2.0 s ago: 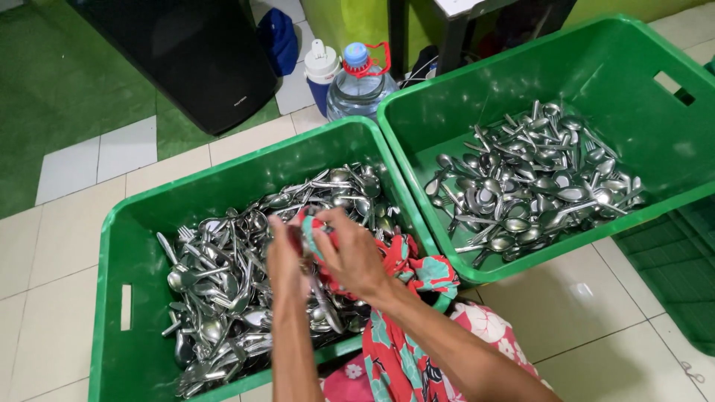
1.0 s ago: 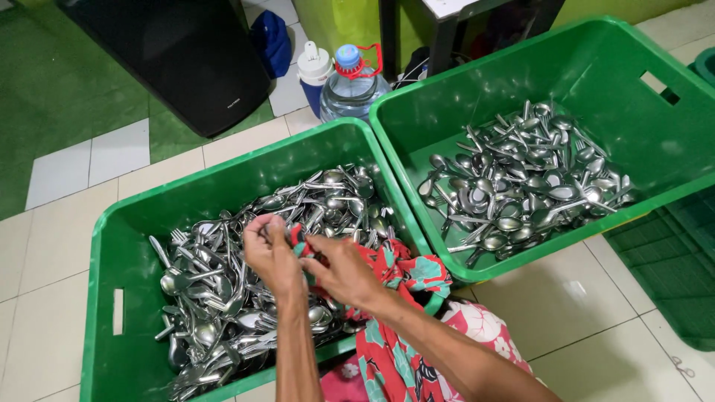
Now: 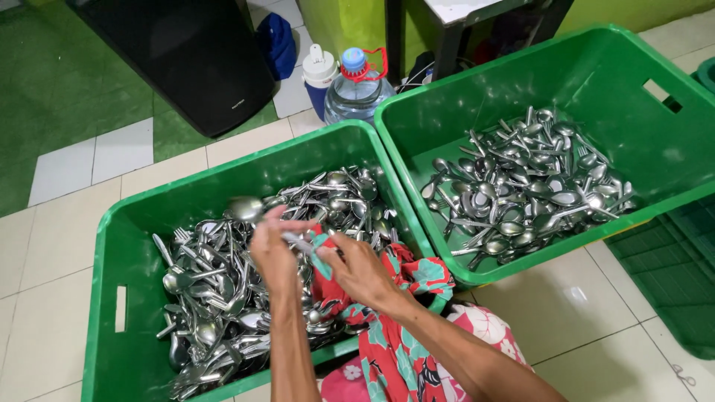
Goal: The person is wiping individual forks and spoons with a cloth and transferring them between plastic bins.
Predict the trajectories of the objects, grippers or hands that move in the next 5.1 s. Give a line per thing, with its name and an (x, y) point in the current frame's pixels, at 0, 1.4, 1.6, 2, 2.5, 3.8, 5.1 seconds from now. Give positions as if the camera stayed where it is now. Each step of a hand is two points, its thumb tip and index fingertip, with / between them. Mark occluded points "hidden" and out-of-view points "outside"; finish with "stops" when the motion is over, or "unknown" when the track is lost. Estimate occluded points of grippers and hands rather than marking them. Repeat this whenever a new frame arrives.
steel spoon: hidden hidden hidden hidden hidden (305, 226) (328, 232)
left hand: (275, 223)/(289, 208) (294, 208)/(298, 193) (266, 229)/(269, 215) (284, 269)/(292, 269) (318, 259)/(299, 260) (312, 228)/(325, 240) (326, 246)/(338, 254)
right hand: (324, 251)/(327, 254) (336, 304)/(335, 290) (328, 321)/(334, 298) (350, 317)/(340, 305) (343, 324)/(337, 311) (332, 255)/(324, 250) (327, 218)/(331, 212)

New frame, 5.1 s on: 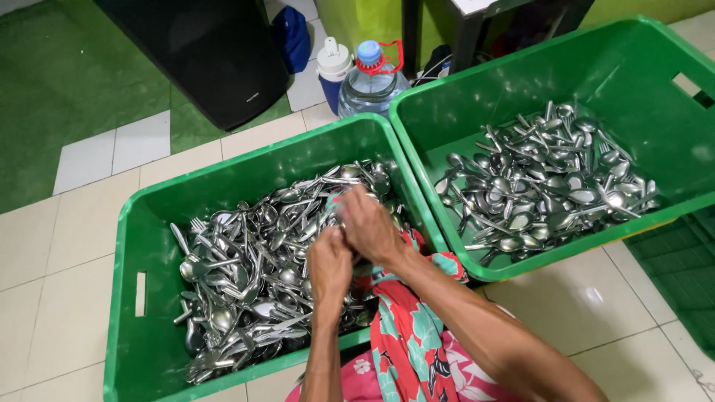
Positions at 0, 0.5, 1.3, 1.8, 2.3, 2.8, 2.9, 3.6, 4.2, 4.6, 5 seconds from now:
right hand: (337, 209)/(341, 204) (339, 214)/(341, 208) (343, 220)/(341, 215) (344, 223)/(340, 211) (353, 215)/(348, 201) (340, 222)/(329, 210) (341, 219)/(330, 208) (343, 216)/(342, 205) (347, 217)/(342, 205) (346, 214)/(333, 201) (356, 202)/(350, 195)

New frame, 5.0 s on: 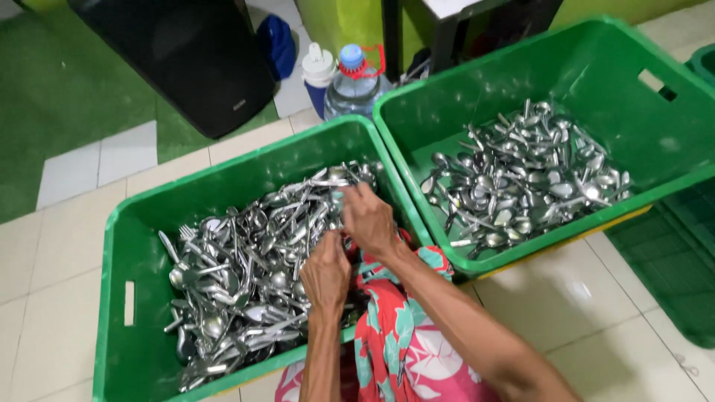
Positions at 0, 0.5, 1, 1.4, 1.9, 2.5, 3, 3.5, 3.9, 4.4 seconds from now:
red floral cloth: (387, 307) (383, 302) (387, 304) (380, 297) (381, 299) (384, 303) (394, 296) (394, 297) (388, 291) (386, 290)
steel spoon: (337, 227) (330, 199) (311, 246) (309, 246) (299, 239) (241, 260) (296, 247) (294, 251) (288, 231) (306, 243)
left hand: (333, 239)/(337, 238) (341, 235)/(336, 212) (291, 224)/(298, 226) (287, 229)/(293, 230) (293, 230)/(299, 235) (216, 247)/(225, 250) (285, 240)/(286, 246) (273, 224)/(283, 237) (287, 249)/(298, 244) (305, 265)/(320, 266)
right hand: (348, 200)/(341, 193) (333, 212)/(332, 213) (329, 247)/(325, 228) (338, 217)/(339, 221) (302, 254)/(323, 264) (329, 270)/(339, 283) (314, 258)/(309, 247) (319, 271)/(328, 276) (327, 244)/(313, 229) (315, 251)/(315, 246)

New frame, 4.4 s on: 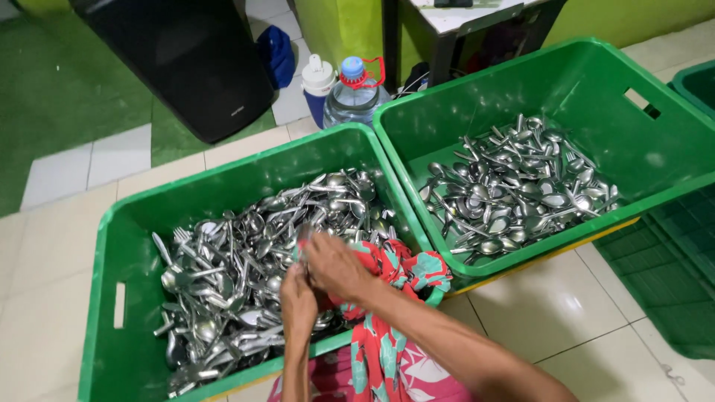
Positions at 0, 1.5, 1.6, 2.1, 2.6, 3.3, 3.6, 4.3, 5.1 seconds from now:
red floral cloth: (382, 296) (374, 300) (379, 301) (386, 296) (387, 293) (382, 291) (381, 294) (385, 294) (341, 253)
steel spoon: (304, 248) (309, 246) (307, 245) (300, 243) (296, 277) (281, 262) (268, 280) hidden hidden
left hand: (303, 270)/(317, 271) (308, 269)/(312, 266) (307, 266)/(309, 266) (295, 248)/(288, 267) (263, 244)/(277, 232) (256, 244)/(278, 242) (233, 254)/(242, 240) (295, 231)/(304, 231) (218, 214)/(232, 202)
right hand: (312, 256)/(312, 251) (343, 220)/(337, 215) (321, 229)/(320, 217) (302, 254)/(300, 257) (314, 246)/(307, 232) (294, 281)/(288, 274) (290, 295)/(304, 305) (326, 268)/(318, 254) (360, 188)/(350, 182)

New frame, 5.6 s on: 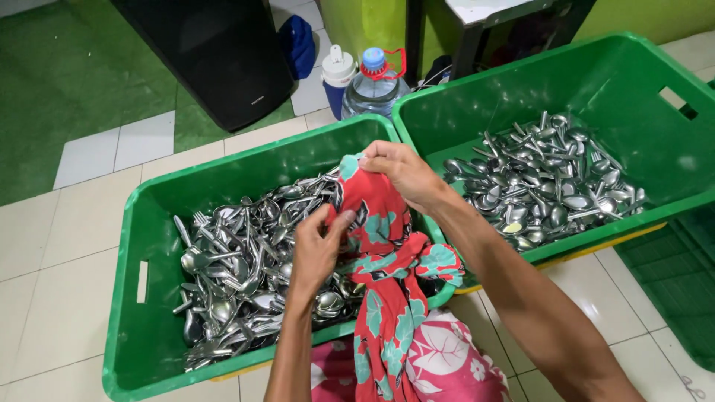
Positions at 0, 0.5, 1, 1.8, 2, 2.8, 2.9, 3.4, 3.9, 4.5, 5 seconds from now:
red floral cloth: (385, 257) (370, 259) (362, 268) (383, 297) (383, 291) (386, 285) (386, 283) (382, 292) (381, 288) (379, 293) (387, 299)
steel spoon: hidden hidden hidden hidden hidden hidden hidden (322, 219) (320, 253) (316, 250) (304, 249)
left hand: (354, 214)/(346, 232) (301, 206)/(316, 203) (300, 204)/(309, 196) (302, 260)/(296, 261) (315, 257)/(301, 254) (310, 254)/(305, 255) (308, 251)/(306, 253) (318, 247)/(325, 247) (302, 254)/(317, 252) (315, 274)/(310, 262) (292, 257)/(297, 249)
right hand: (364, 163)/(363, 166) (370, 181)/(373, 192) (375, 216)/(369, 207) (367, 225)/(373, 216) (365, 229)/(369, 215) (365, 222)/(366, 216) (367, 223)/(367, 214) (325, 238)/(323, 220) (347, 205)/(353, 186) (330, 224)/(322, 211) (315, 262)/(320, 250)

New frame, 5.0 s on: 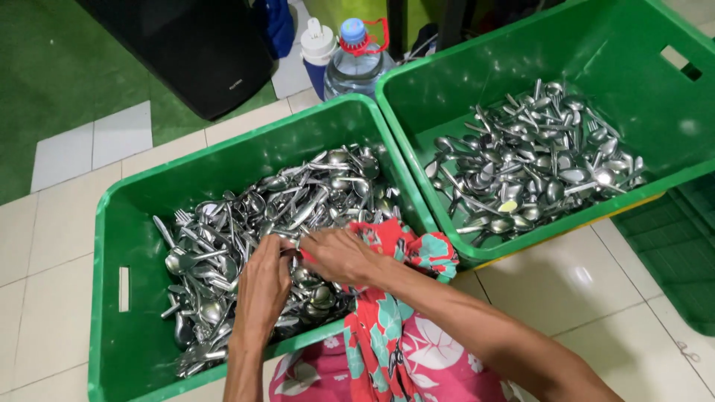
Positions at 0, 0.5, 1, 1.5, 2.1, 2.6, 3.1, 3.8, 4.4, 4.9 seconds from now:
steel spoon: (293, 246) (284, 228) (281, 217) (314, 243) (310, 229) (315, 226) (323, 264) (295, 261) (280, 256) (490, 141)
left hand: (280, 255)/(286, 247) (296, 231)/(296, 225) (284, 241)/(300, 236) (314, 258)/(327, 263) (311, 259)/(319, 249) (315, 262)/(317, 239) (305, 221)/(315, 207) (265, 224)/(275, 215) (247, 221)/(255, 218) (334, 172)/(312, 153)
right hand: (306, 259)/(310, 246) (320, 252)/(326, 247) (338, 227)/(333, 207) (325, 234)/(320, 225) (317, 236)/(304, 229) (326, 212)/(322, 195) (321, 235)/(325, 224) (334, 227)/(327, 224) (300, 277)/(314, 287) (307, 301)/(315, 298)

